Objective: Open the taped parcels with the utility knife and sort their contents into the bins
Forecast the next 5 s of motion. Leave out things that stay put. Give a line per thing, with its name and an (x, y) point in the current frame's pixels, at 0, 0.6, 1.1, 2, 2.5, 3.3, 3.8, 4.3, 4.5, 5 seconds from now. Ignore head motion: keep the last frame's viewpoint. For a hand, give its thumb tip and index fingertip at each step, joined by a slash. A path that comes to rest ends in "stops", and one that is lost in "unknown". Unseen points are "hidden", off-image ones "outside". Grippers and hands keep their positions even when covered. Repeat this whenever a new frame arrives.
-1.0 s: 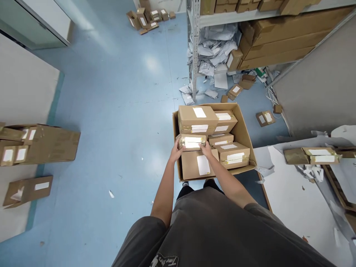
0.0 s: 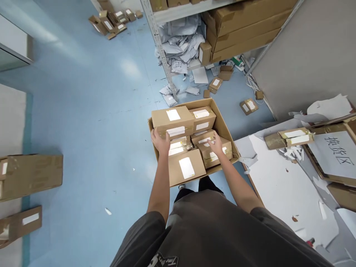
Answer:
long brown parcel with white labels: (172, 122) (173, 122) (172, 113) (319, 191) (302, 195) (299, 193) (326, 203) (322, 200) (328, 204) (328, 202)
left hand: (168, 133)/(157, 127) (167, 132)/(157, 123) (166, 132)/(155, 122) (287, 186)/(295, 173) (278, 187)/(285, 180) (275, 190)/(288, 184) (285, 194)/(294, 178) (281, 191)/(286, 174) (293, 199)/(310, 182) (299, 201)/(320, 194)
right hand: (207, 139)/(212, 131) (185, 127)/(186, 116) (191, 125)/(191, 114) (313, 217)/(334, 215) (295, 215)/(304, 212) (305, 217)/(301, 213) (326, 218)/(338, 217) (307, 207)/(317, 200) (314, 217)/(337, 219) (311, 215)/(330, 214)

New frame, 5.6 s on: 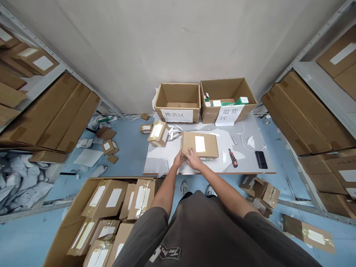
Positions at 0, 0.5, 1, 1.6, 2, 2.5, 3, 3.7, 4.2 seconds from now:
long brown parcel with white labels: (200, 145) (195, 146) (194, 145) (195, 142) (195, 143) (194, 143) (195, 153) stops
left hand: (189, 158)/(183, 148) (188, 159)/(182, 148) (189, 158)/(184, 149) (191, 160)/(185, 151) (189, 158)/(182, 144) (191, 157)/(188, 145) (189, 149)/(184, 139) (189, 147)/(184, 139) (195, 170)/(193, 158)
right hand: (188, 160)/(182, 150) (207, 160)/(208, 148) (207, 156)/(206, 148) (189, 157)/(182, 149) (203, 155)/(205, 142) (201, 155)/(201, 145) (200, 146)/(203, 136) (203, 145)/(205, 136) (203, 169)/(201, 158)

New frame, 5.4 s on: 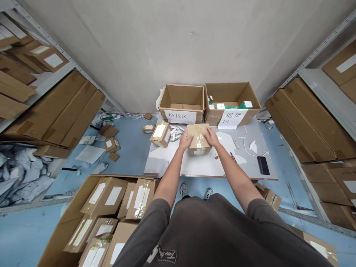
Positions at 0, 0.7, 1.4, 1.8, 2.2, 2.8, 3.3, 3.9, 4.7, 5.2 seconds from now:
long brown parcel with white labels: (199, 139) (198, 139) (197, 146) (197, 142) (198, 142) (199, 147) (199, 139) (199, 145) (198, 151) (199, 151)
right hand: (205, 134)/(206, 127) (205, 148)/(206, 140) (204, 135)/(206, 129) (206, 145)/(208, 136) (202, 158)/(204, 147) (203, 138)/(207, 132) (206, 137)/(209, 130) (206, 143)/(207, 136) (207, 143)/(208, 136) (198, 168)/(206, 156)

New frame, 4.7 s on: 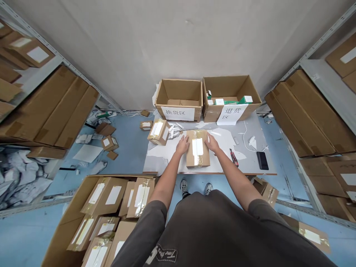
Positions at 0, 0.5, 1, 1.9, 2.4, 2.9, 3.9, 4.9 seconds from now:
red and black utility knife: (234, 157) (234, 157) (234, 157) (234, 155) (237, 149) (208, 134) hidden (213, 152)
left hand: (189, 143)/(188, 136) (192, 157)/(197, 148) (195, 161)/(193, 147) (200, 158)/(193, 146) (200, 159)/(194, 146) (196, 154)/(192, 146) (190, 150)/(181, 140) (189, 149)/(179, 140)
right hand: (206, 140)/(207, 133) (198, 166)/(205, 154) unknown

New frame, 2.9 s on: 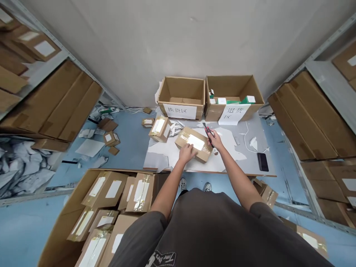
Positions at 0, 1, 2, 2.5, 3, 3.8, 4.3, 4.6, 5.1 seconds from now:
red and black utility knife: (209, 133) hidden (213, 151) (218, 155) (227, 156) (219, 156) (216, 150) (217, 153) (218, 155)
left hand: (196, 152)/(192, 144) (190, 148)/(181, 137) (189, 147)/(180, 137) (189, 147)/(179, 137) (202, 157)/(207, 147) (203, 158)/(206, 146) stops

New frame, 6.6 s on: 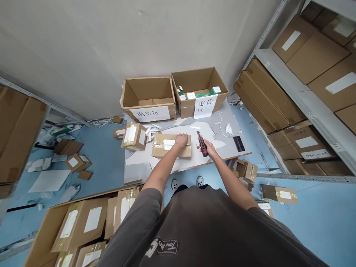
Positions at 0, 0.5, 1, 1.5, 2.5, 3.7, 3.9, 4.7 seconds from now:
long brown parcel with white labels: (171, 145) (171, 150) (172, 150) (172, 151) (178, 149) (167, 146) stops
red and black utility knife: (202, 145) (197, 148) (197, 146) (206, 141) (196, 138) (195, 144) stops
left hand: (183, 147)/(187, 135) (184, 149)/(186, 137) (184, 149)/(186, 139) (182, 158)/(184, 142) (179, 163)/(183, 146) (183, 155)/(176, 140) (184, 154)/(180, 142) (183, 156)/(180, 143)
right hand: (203, 140)/(199, 142) (197, 150)/(195, 148) (197, 148)/(195, 145) (206, 142)/(204, 140) (197, 136)/(194, 139) (195, 140)/(193, 143) (192, 141)/(192, 142) (191, 144)/(193, 146)

